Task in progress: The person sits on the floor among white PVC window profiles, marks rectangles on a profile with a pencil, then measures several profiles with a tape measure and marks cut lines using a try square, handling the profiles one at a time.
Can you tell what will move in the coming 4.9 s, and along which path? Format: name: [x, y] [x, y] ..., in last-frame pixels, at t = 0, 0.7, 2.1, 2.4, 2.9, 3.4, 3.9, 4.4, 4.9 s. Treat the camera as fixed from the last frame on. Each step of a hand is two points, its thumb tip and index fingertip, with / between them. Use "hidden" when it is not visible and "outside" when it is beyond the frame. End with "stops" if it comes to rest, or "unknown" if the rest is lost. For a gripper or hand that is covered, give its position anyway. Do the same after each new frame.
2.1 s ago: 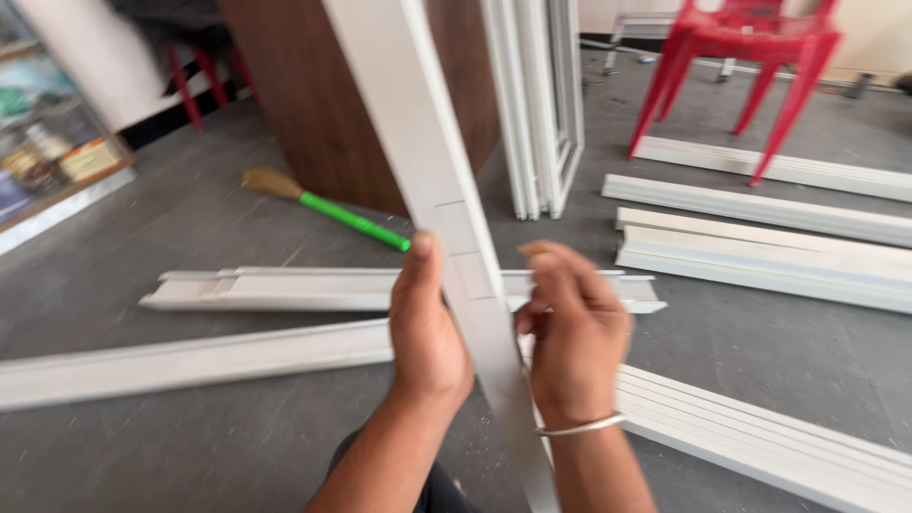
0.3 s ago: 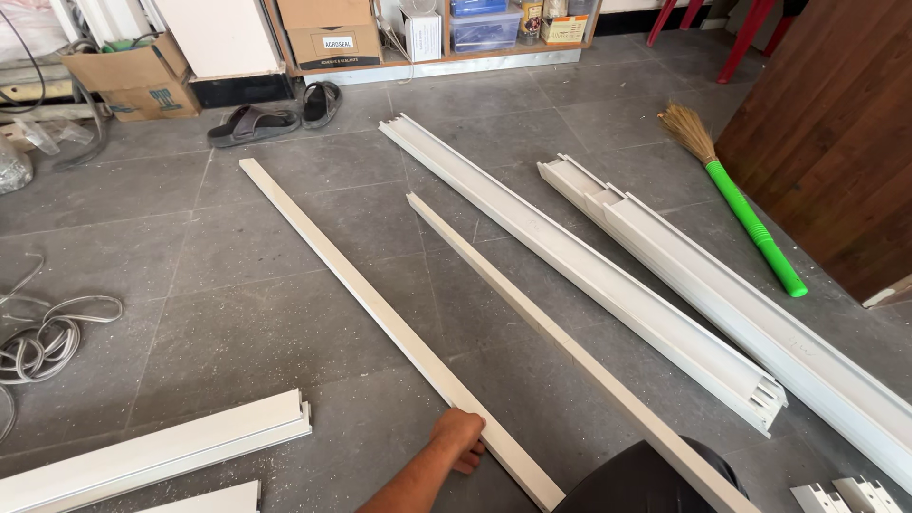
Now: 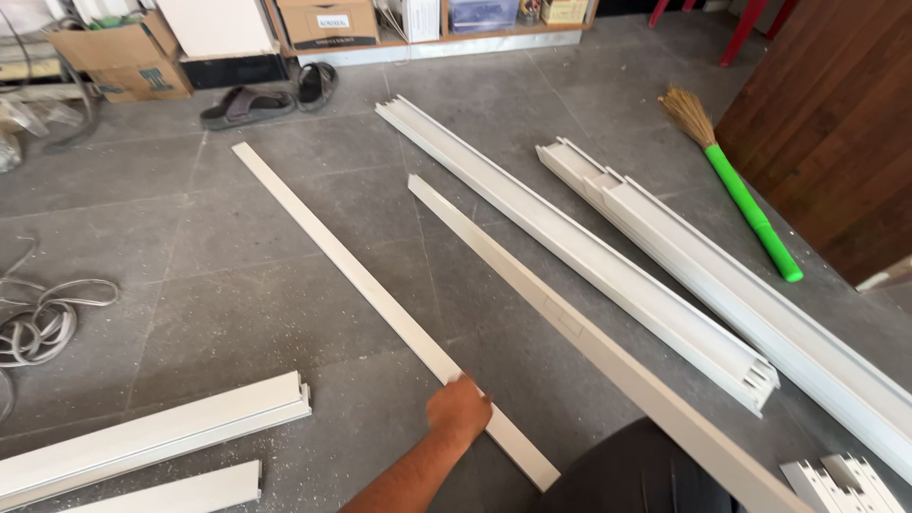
white PVC profile with pencil marks: [542, 299] [591, 293] [418, 212] [435, 243] [424, 238] [409, 241] [415, 227] stops
white PVC profile with pencil marks: [370, 292] [371, 273] [371, 273] [371, 273] [371, 273] [371, 283] [371, 274] [428, 192] [449, 237]
left hand: [489, 396]/[470, 388] [520, 289]/[523, 256] [355, 186]/[399, 165] [406, 222]/[433, 227] [444, 259]/[443, 261] [428, 331]/[367, 322] [411, 302]/[373, 300] [468, 233]/[412, 212] [505, 267]/[445, 250]
right hand: [655, 443]/[659, 419] [784, 432]/[803, 407] [608, 424]/[636, 370] [587, 395]/[612, 357] [551, 379]/[558, 380] [550, 420]/[562, 406] [497, 410]/[518, 372] [551, 347]/[552, 315] [568, 359]/[567, 333]

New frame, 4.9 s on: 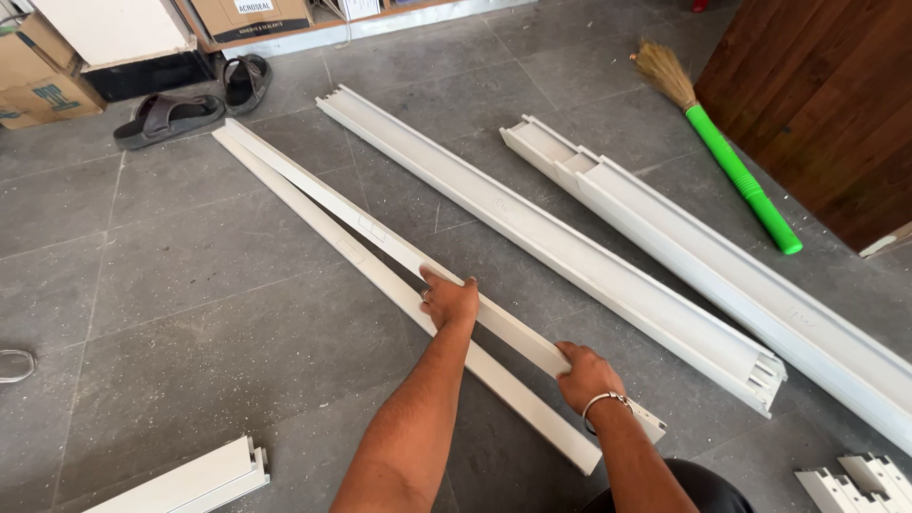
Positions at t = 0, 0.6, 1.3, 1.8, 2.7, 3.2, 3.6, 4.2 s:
white PVC profile with pencil marks: [373, 268] [353, 249] [392, 260] [393, 258] [360, 251] stops
white PVC profile with pencil marks: [406, 255] [370, 237] [391, 245] [388, 243] [367, 236] stops
short pencil: hidden hidden [635, 442] [618, 430] [622, 427] [621, 427] [627, 416] [623, 415]
left hand: [477, 275]/[409, 261] [482, 308]/[448, 276] [546, 459]/[545, 384] [542, 460]/[539, 380] [544, 458]/[541, 377] [546, 459]/[543, 380] [551, 457]/[561, 383] [549, 450]/[558, 388]
right hand: [555, 370]/[553, 339] [550, 344]/[556, 320] [613, 491]/[628, 444] [578, 493]/[607, 431] [577, 490]/[612, 427] [600, 444]/[608, 434] [607, 436]/[618, 432] [606, 435]/[614, 433]

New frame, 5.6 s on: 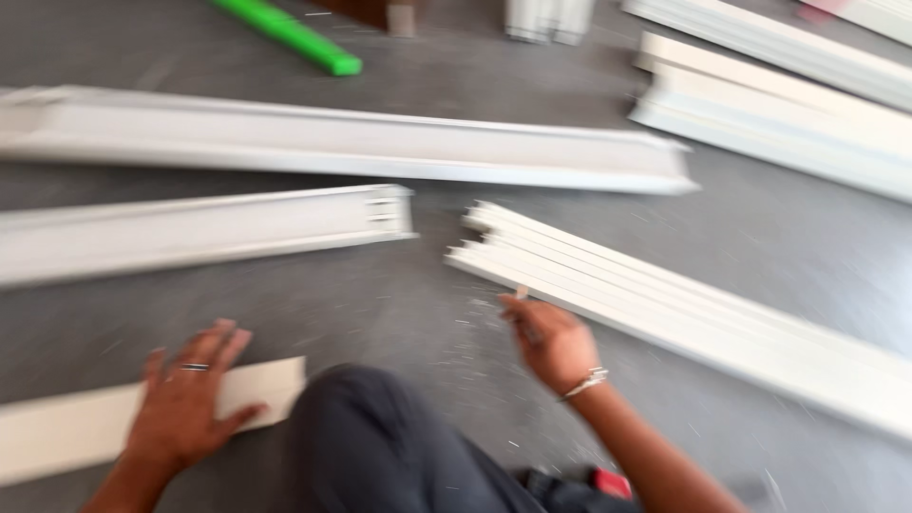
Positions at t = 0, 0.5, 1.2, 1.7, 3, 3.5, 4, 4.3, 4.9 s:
plain white PVC profile: [698, 353] [698, 353] [698, 353] [685, 366] [467, 186] [549, 387] [595, 430] [587, 429] [565, 385]
plain white PVC profile: [703, 339] [703, 339] [703, 339] [688, 353] [478, 168] [555, 368] [606, 382] [596, 374] [578, 362]
short pencil: [522, 295] [639, 340] [787, 396] hidden hidden hidden hidden [657, 371] [667, 365]
left hand: [266, 400]/[244, 325] [504, 301]/[508, 266] [513, 301]/[509, 269] [549, 336]/[562, 300] [455, 192]/[470, 148] [482, 346]/[502, 350] [514, 367]/[509, 412] [542, 433]/[548, 383] [543, 391]/[554, 361]
right hand: [514, 319]/[505, 300] [779, 402]/[775, 394] [782, 385]/[788, 389] [791, 392]/[796, 419] [682, 362]/[674, 293] [681, 431]/[666, 386] [641, 396]/[640, 376] [646, 444]/[650, 375] [658, 432]/[657, 365]

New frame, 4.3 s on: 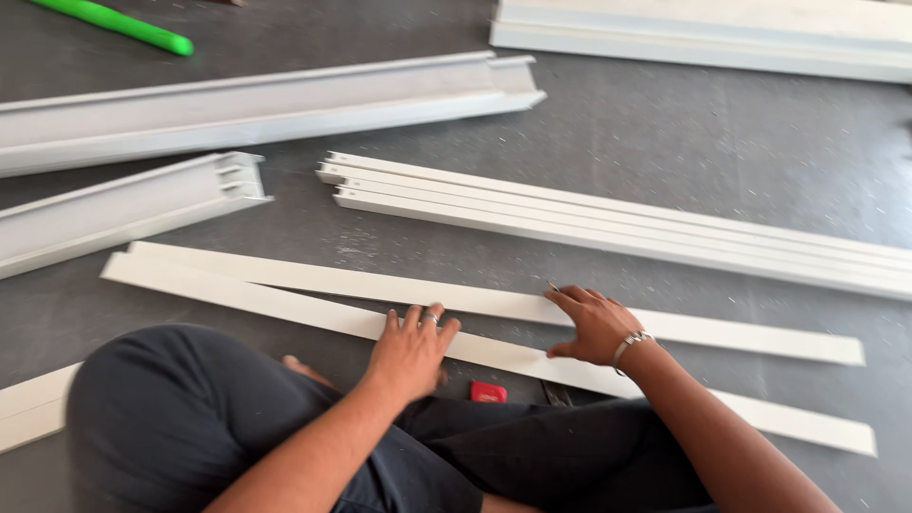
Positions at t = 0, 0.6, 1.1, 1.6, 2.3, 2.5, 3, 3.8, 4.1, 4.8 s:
plain white PVC profile: [492, 353] [471, 316] [485, 315] [509, 308] [517, 308] [516, 307] [522, 308] [452, 311] stops
plain white PVC profile: [499, 302] [481, 292] [490, 294] [502, 288] [509, 288] [508, 287] [513, 288] [449, 288] stops
red tape measure: [487, 392] [487, 392] [487, 392] [487, 392] [487, 392] [487, 392] [487, 392] [493, 390] [470, 391] [532, 393]
short pencil: [554, 288] [564, 280] [760, 313] [793, 323] [838, 337] [835, 336] [813, 330] [769, 318] [568, 290] [599, 300]
left hand: [445, 365]/[445, 317] [445, 327]/[451, 297] [421, 337]/[414, 269] [401, 341]/[398, 276] [396, 340]/[388, 277] [397, 340]/[389, 277] [397, 338]/[387, 278] [445, 415]/[504, 403] [454, 408]/[469, 367] [521, 418]/[537, 366]
right hand: [550, 357]/[551, 293] [561, 345]/[555, 282] [738, 287]/[740, 272] [821, 331]/[828, 317] [822, 336]/[821, 325] [821, 337]/[819, 329] [823, 335]/[821, 327] [750, 295]/[754, 279] [557, 311]/[557, 293] [583, 305]/[582, 292]

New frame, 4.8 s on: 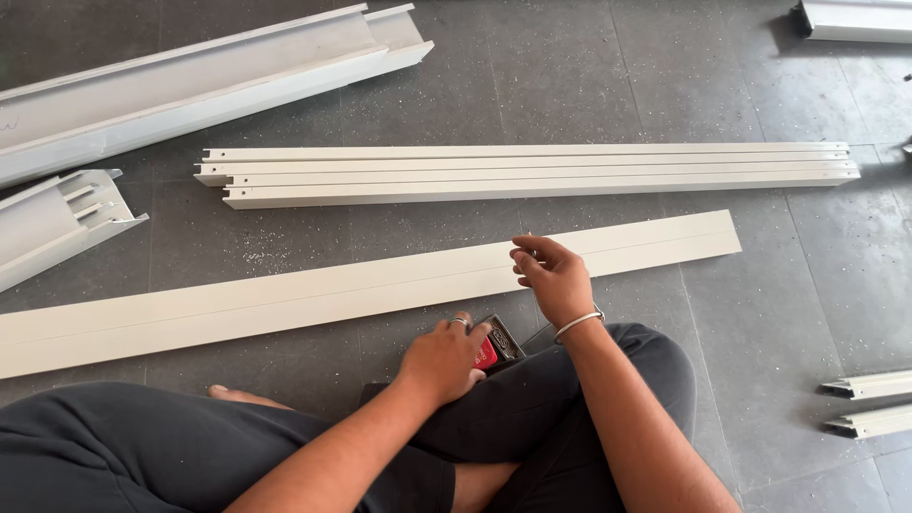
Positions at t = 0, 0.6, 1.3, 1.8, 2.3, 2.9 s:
red tape measure: [484, 353] [431, 302] [425, 317] [457, 287] [408, 287] [353, 304]
short pencil: [530, 248] [447, 273] [450, 274] [452, 274] [417, 272] [366, 288]
left hand: [480, 378]/[485, 325] [428, 324]/[419, 286] [417, 312]/[411, 306] [341, 276]/[338, 264] outside outside
right hand: [516, 256]/[513, 243] [429, 324]/[434, 284] [433, 317]/[423, 315] [460, 286]/[458, 282] [423, 288]/[427, 284] [370, 306]/[376, 305]

